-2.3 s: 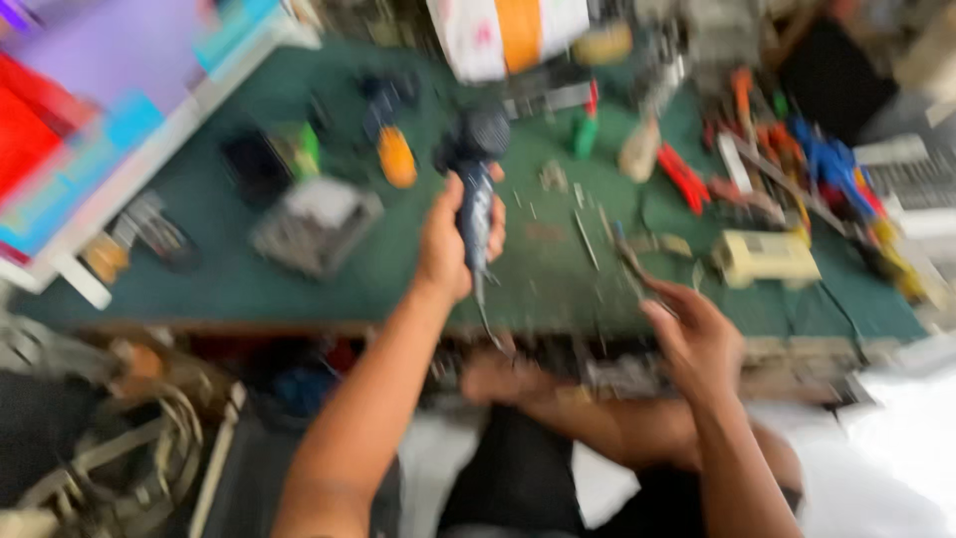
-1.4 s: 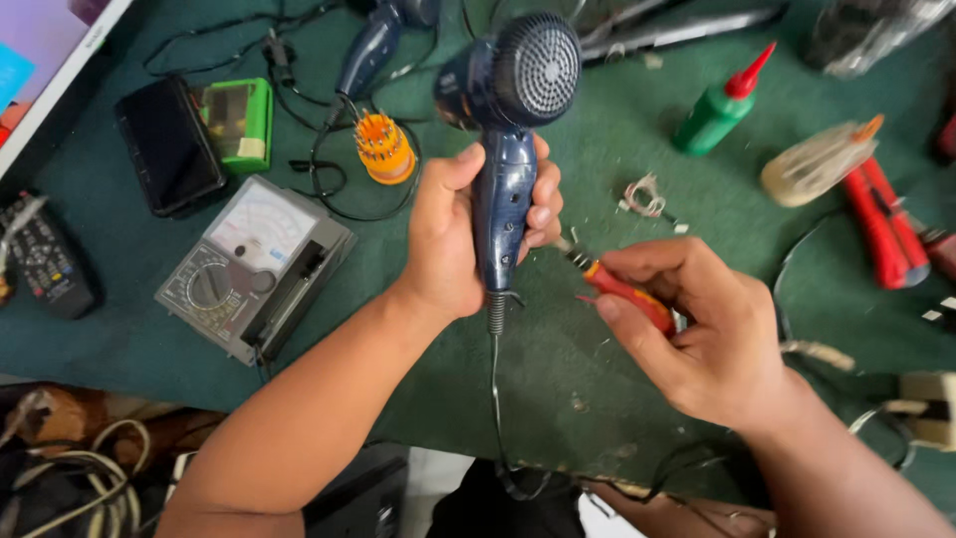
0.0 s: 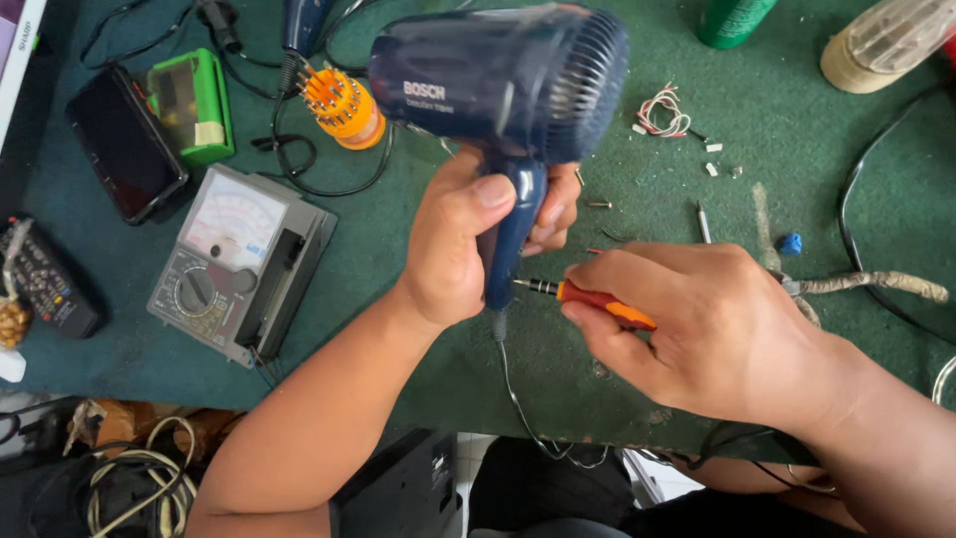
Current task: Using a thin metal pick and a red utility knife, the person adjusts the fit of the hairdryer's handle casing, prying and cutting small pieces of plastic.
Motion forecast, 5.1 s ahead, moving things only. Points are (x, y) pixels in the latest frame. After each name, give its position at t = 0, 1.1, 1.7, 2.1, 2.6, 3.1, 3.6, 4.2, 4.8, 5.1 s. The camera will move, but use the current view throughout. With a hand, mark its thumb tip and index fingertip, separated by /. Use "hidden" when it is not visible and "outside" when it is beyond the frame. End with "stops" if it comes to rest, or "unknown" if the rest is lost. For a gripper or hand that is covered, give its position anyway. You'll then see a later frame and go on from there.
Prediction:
navy Bosch hairdryer: (505, 127) (510, 163) (491, 186) (494, 182) (500, 182) (512, 181) (509, 170) (501, 165) stops
red and orange screwdriver: (595, 302) (576, 330) (594, 303) (588, 316) (584, 327) (547, 323) (611, 261) (613, 245) (647, 270) (624, 264)
left hand: (515, 196)/(562, 204) (547, 235)/(561, 241) (508, 221)/(525, 226) (519, 220)/(536, 228) (523, 226)/(543, 234) (528, 220)/(543, 236) (511, 201)/(538, 223) (514, 197)/(535, 216) stops
right hand: (578, 318)/(577, 298) (571, 340)/(628, 371) (555, 317)/(572, 323) (552, 326)/(568, 329) (555, 336)/(563, 333) (567, 339)/(573, 341) (599, 293)/(578, 233) (597, 292)/(589, 224) (645, 264)/(602, 184) (635, 236)/(613, 218)

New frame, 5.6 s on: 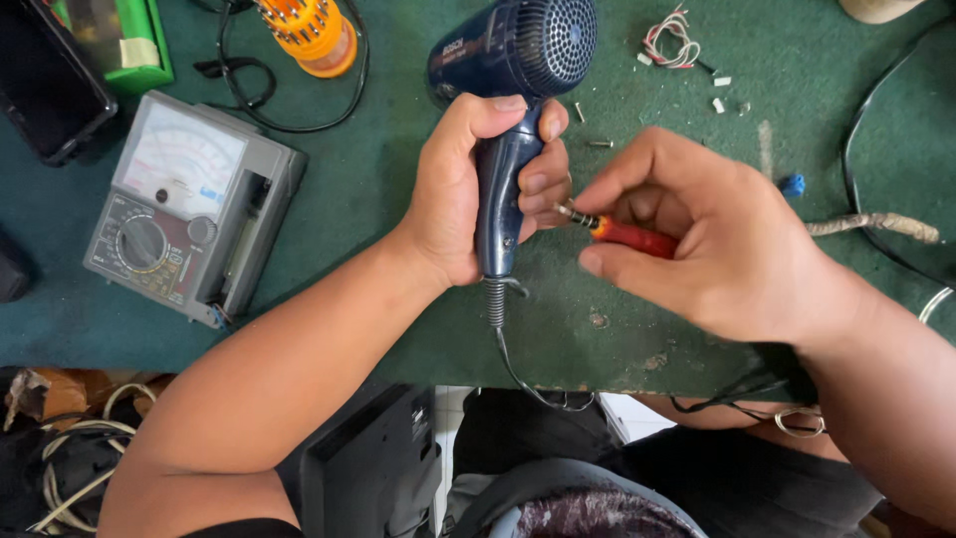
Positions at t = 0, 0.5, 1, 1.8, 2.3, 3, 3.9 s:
navy Bosch hairdryer: (511, 90) (516, 93) (509, 96) (513, 109) (539, 121) (540, 125) (505, 93)
red and orange screwdriver: (621, 235) (607, 250) (612, 247) (589, 277) (592, 282) (550, 278) (586, 229)
left hand: (520, 118)/(547, 148) (535, 116)/(556, 147) (537, 115)/(556, 150) (550, 149)/(541, 194) (575, 168)/(552, 225) (548, 150)/(557, 189) (518, 115)/(542, 152)
right hand: (589, 271)/(593, 219) (589, 266)/(572, 247) (582, 261)/(583, 251) (572, 292)/(584, 285) (565, 294)/(582, 295) (555, 285)/(594, 307) (585, 230)/(552, 228)

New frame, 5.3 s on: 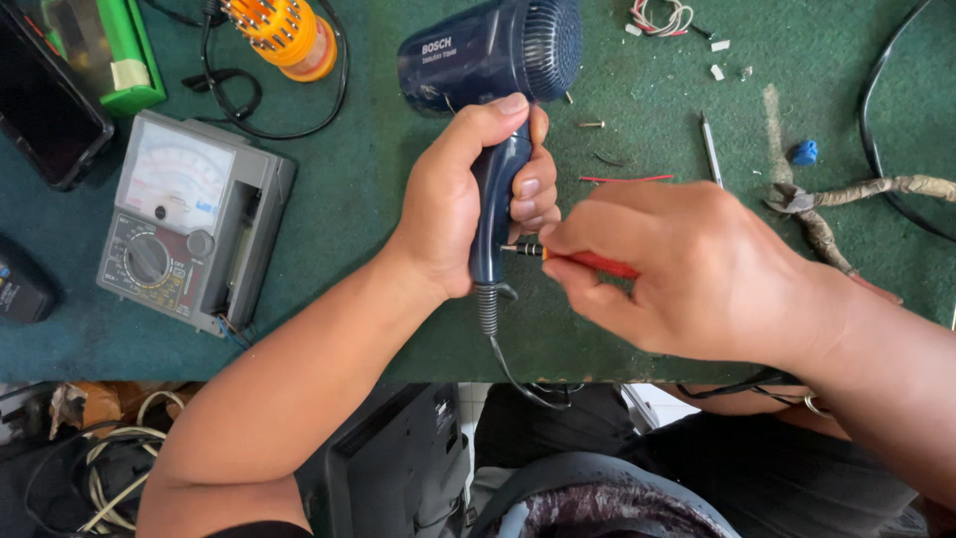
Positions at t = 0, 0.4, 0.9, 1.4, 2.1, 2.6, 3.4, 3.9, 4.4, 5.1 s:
navy Bosch hairdryer: (497, 93) (486, 98) (492, 111) (454, 79) (467, 67) (470, 160) (501, 290) (473, 257) (457, 237) (458, 235)
red and orange screwdriver: (583, 259) (586, 267) (532, 278) (550, 245) (780, 78) (807, 127) stops
thin metal pick: (711, 152) (711, 152) (711, 152) (711, 152) (711, 152) (683, 238) (642, 334) (637, 368) (629, 338) (618, 409)
left hand: (518, 112)/(536, 151) (517, 125)/(527, 171) (528, 154)/(520, 201) (477, 98)/(507, 128) (424, 82)/(529, 123) (441, 193)/(545, 188) (442, 290)/(531, 253) (433, 288)/(525, 258) (425, 277)/(519, 242) (504, 266)/(515, 253)
right hand: (560, 270)/(558, 261) (561, 288)/(559, 267) (543, 304)/(583, 315) (561, 272)/(555, 266) (675, 212)/(728, 194) (693, 271)/(715, 290) (630, 326)/(615, 299) (625, 346)/(642, 335) (614, 336)/(739, 237) (611, 376)/(613, 370)

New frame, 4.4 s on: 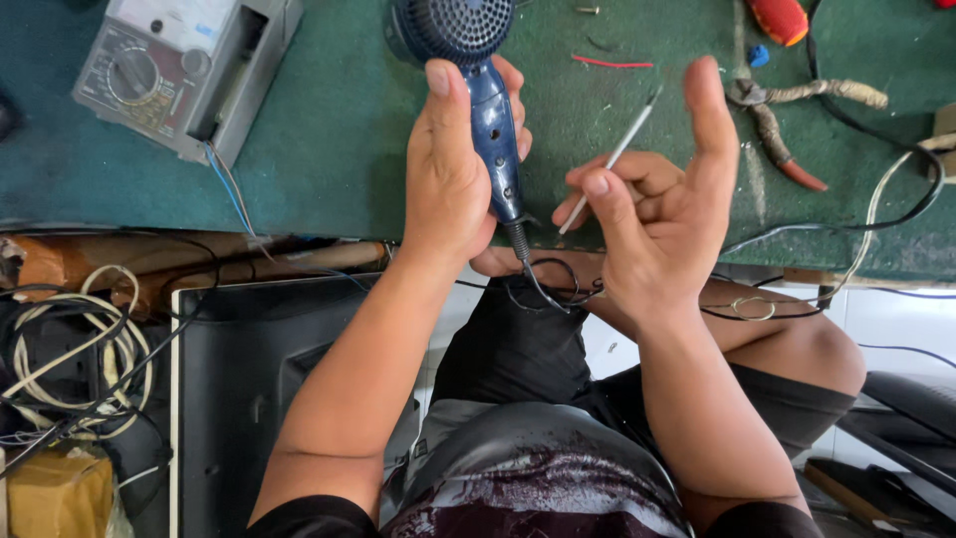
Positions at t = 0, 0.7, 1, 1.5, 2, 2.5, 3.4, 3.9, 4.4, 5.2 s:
thin metal pick: (609, 161) (601, 212) (599, 224) (597, 225) (597, 177) (592, 181) (593, 180) (596, 177) (600, 215) (600, 205)
left hand: (435, 79)/(518, 88) (505, 91)/(513, 99) (507, 92)/(513, 92) (507, 91)/(514, 98) (514, 92)/(522, 115) (504, 94)/(513, 118) (505, 90)/(520, 116) (517, 93)/(525, 120) (498, 90)/(517, 114) (497, 89)/(512, 111)
right hand: (594, 176)/(708, 87) (586, 218)/(589, 211) (580, 229)/(589, 225) (580, 229)/(596, 224) (571, 188)/(582, 188) (568, 192)/(572, 194) (560, 191)/(556, 196) (559, 192)/(548, 193) (560, 222)/(582, 222) (563, 208)/(581, 218)

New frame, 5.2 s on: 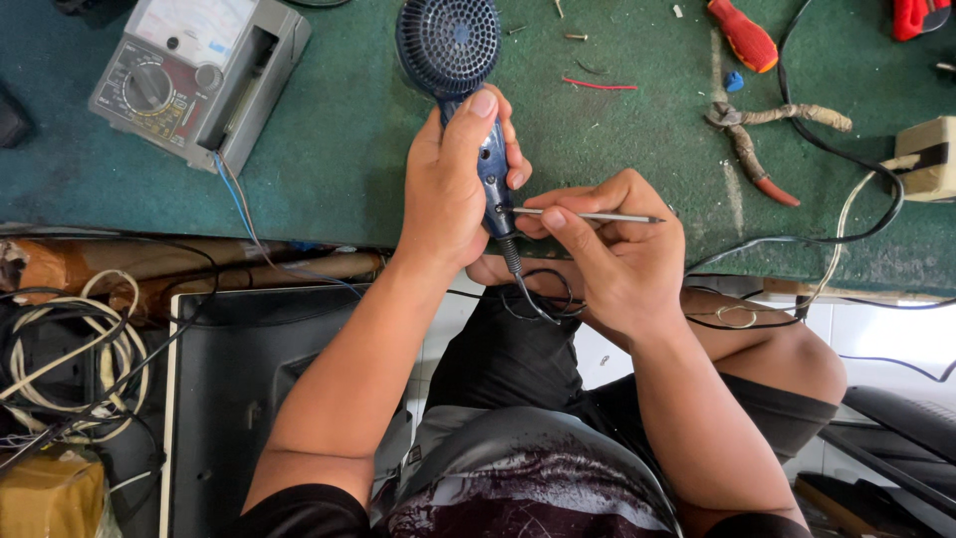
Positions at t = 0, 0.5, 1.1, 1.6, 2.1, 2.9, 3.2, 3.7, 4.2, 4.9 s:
navy Bosch hairdryer: (456, 87) (470, 87) (439, 85) (451, 86) (469, 124) (447, 206) (453, 223) (448, 216) (441, 189) (413, 180)
thin metal pick: (586, 215) (586, 209) (632, 145) stops
cutting pliers with taped handles: (760, 134) (760, 134) (760, 134) (795, 121) (608, 311) (539, 340) (539, 343) (535, 341) (516, 301) (539, 309)
left hand: (491, 107)/(505, 127) (499, 111)/(513, 134) (471, 103)/(489, 120) (479, 124)/(497, 119) (506, 183)/(521, 160) (522, 276)/(527, 234) (532, 293)/(533, 246) (529, 280)/(528, 240) (528, 247)/(528, 236) (455, 231)/(475, 210)
right hand: (551, 217)/(568, 227) (544, 224)/(560, 225) (634, 142)/(712, 66) (805, 160)/(812, 136) (647, 308)/(581, 322) (551, 303)/(562, 362) (545, 306)/(558, 362) (534, 298)/(566, 355) (526, 302)/(544, 366) (541, 309)/(528, 343)

